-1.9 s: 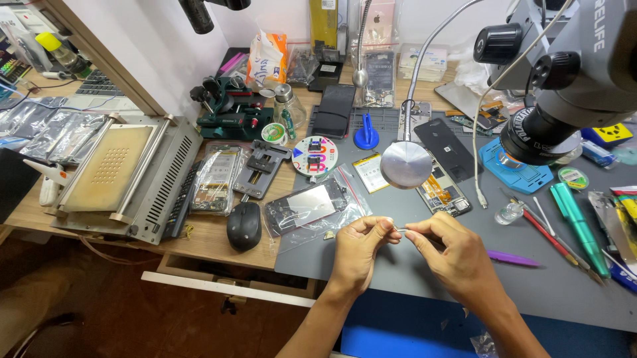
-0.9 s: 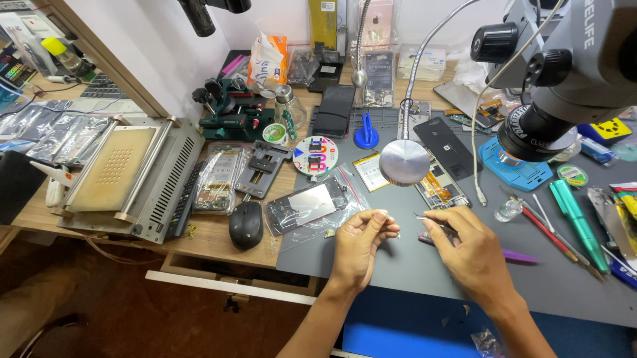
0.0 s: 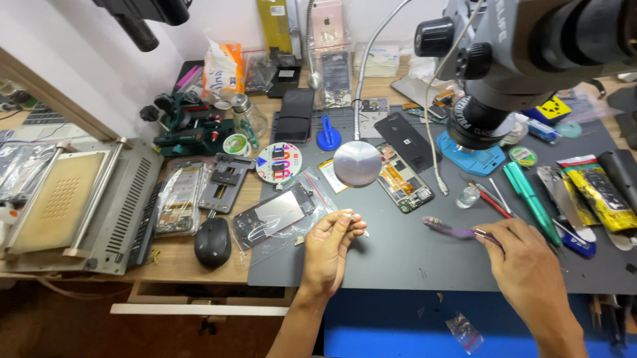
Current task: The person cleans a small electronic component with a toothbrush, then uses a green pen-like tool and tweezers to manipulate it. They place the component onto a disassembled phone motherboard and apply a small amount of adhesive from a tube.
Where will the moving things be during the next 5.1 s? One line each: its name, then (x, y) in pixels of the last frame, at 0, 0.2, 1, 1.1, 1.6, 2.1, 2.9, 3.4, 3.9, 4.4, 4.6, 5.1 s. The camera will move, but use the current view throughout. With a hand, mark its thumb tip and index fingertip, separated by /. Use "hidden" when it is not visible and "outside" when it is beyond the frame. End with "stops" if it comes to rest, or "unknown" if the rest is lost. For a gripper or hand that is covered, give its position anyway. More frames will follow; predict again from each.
small white component: (354, 217) (349, 216) (348, 212) (350, 212) (343, 211) (356, 220) (363, 222) stops
purple toothbrush: (466, 233) (477, 222) (497, 231) stops
curved metal tweezers: (488, 237) (496, 228) (421, 232) (424, 230) (431, 233) (438, 224) (424, 238) (416, 244) (415, 247) (418, 241) stops
left hand: (345, 218)/(349, 214) (341, 217)/(347, 214) (344, 214)/(348, 211) (347, 216)/(349, 211) (345, 218)/(345, 213) (353, 223)/(355, 217) (356, 225)/(359, 219) (356, 224)/(361, 220) stops
right hand: (481, 241)/(477, 230) (491, 232)/(492, 219) (414, 237)/(413, 225) (416, 235)/(414, 224) (421, 236)/(421, 221) (410, 223)/(401, 207) (381, 231)/(380, 225) (376, 233)/(379, 230) (376, 236)/(384, 236) (378, 232)/(386, 234) stops

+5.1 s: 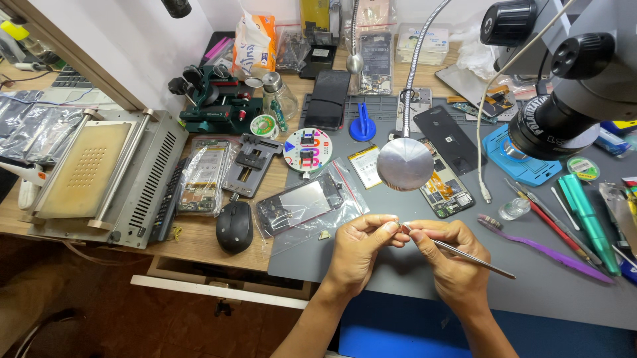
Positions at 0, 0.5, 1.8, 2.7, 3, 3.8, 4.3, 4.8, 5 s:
curved metal tweezers: (460, 252) (460, 251) (461, 250) (462, 245) (467, 246) (435, 232) (486, 225) (462, 220) (460, 219)
right hand: (416, 235)/(424, 238) (417, 235)/(424, 238) (416, 232)/(423, 237) (418, 231)/(429, 237) (426, 231)/(431, 236) (431, 233)/(423, 219) (445, 220)/(434, 217) (417, 225)/(422, 217) (416, 224)/(420, 219)

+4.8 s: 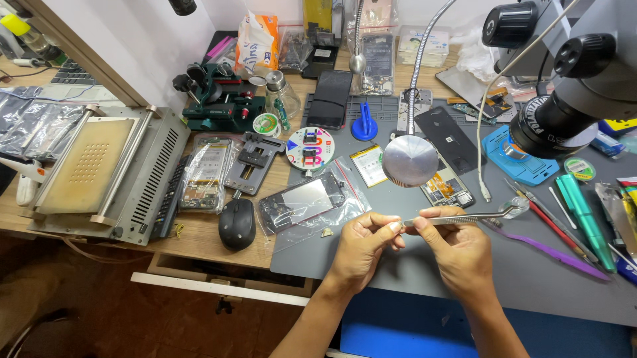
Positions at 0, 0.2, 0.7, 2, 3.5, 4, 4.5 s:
curved metal tweezers: (463, 218) (462, 217) (461, 216) (461, 217) (430, 248) (425, 253) (421, 261)
right hand: (419, 222)/(423, 215) (418, 221)/(422, 216) (416, 222)/(421, 218) (417, 222)/(421, 220) (404, 226)/(404, 218) (405, 230)/(403, 221) (406, 234)/(401, 227)

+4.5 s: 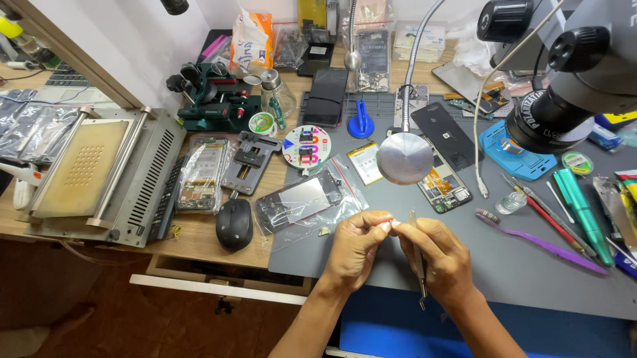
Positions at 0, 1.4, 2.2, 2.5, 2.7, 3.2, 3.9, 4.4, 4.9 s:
small white component: (392, 223) (397, 218) (400, 223) (396, 216) (386, 212) (394, 213) (398, 215) stops
curved metal tweezers: (418, 259) (457, 224) (452, 223) (453, 220) (475, 213) (430, 211) (410, 207) stops
left hand: (389, 226)/(389, 220) (392, 220)/(392, 214) (396, 222)/(396, 216) (389, 217)/(391, 209) (382, 213)/(385, 202) (391, 219)/(389, 211) (393, 217)/(396, 211) stops
right hand: (403, 232)/(398, 225) (420, 220)/(416, 216) (415, 219)/(412, 217) (417, 214)/(411, 217) (452, 211)/(434, 222) (442, 222)/(444, 207) (408, 217)/(407, 215) stops

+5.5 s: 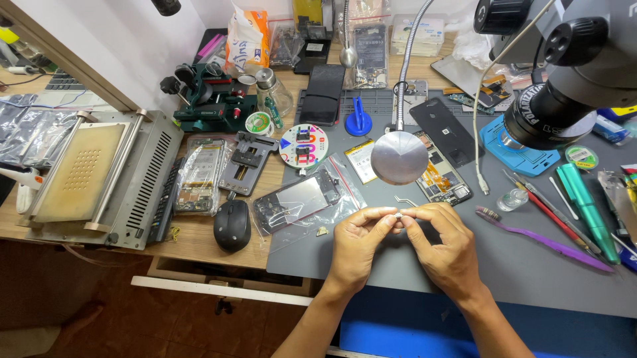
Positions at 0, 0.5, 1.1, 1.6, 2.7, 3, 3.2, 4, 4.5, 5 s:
small white component: (398, 215) (385, 208) (394, 190) (399, 189) (388, 207) stops
curved metal tweezers: (408, 201) (408, 201) (408, 201) (408, 201) (408, 201) (408, 201) (408, 201) (408, 201) (430, 213) (501, 205)
small clear glass bottle: (512, 200) (512, 200) (512, 200) (512, 200) (512, 200) (512, 200) (514, 200) (560, 180) stops
tiny white plastic piece: hidden (392, 230) hidden hidden (409, 221) stops
left hand: (394, 219)/(396, 211) (380, 211)/(380, 206) (388, 196)/(388, 188) (395, 195)/(395, 187) (383, 210)/(387, 199) (368, 204)/(373, 193) (365, 204)/(370, 193) (368, 205)/(374, 195) (369, 208)/(372, 196) (385, 213)/(384, 200)
right hand: (407, 219)/(405, 215) (396, 229)/(397, 222) (408, 185)/(408, 195) (409, 190)/(403, 192) (458, 207)/(445, 196) (438, 203)/(458, 177) (489, 202)/(513, 192) (535, 182)/(569, 164) (438, 220)/(445, 214) (507, 217)/(515, 216)

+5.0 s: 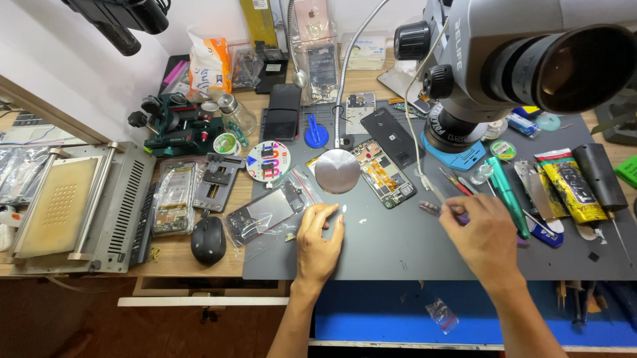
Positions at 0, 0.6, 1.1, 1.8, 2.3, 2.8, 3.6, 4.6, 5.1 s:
curved metal tweezers: (438, 199) (458, 198) stops
disassembled phone with exposed motherboard: (383, 174) (378, 169) (394, 194) (363, 227) (364, 212) (373, 210) (371, 209) (378, 205) (375, 229)
thin silver metal plate: (530, 189) (530, 189) (530, 189) (530, 189) (530, 189) (530, 189) (364, 228) (366, 214) (375, 223)
left hand: (340, 216)/(338, 205) (353, 205)/(338, 197) (339, 206)/(337, 204) (323, 174)/(321, 173) (330, 183)/(328, 175) (357, 211)/(361, 201) (333, 208)/(335, 201) (331, 209)/(336, 208) (343, 229)/(344, 203)
right hand: (442, 209)/(448, 208) (378, 201)/(402, 160) (397, 221)/(421, 183) (385, 247)/(381, 213) (408, 216)/(398, 200) (537, 214)/(547, 206) (368, 259)/(376, 267) (402, 232)/(407, 206) (403, 218)/(400, 194)

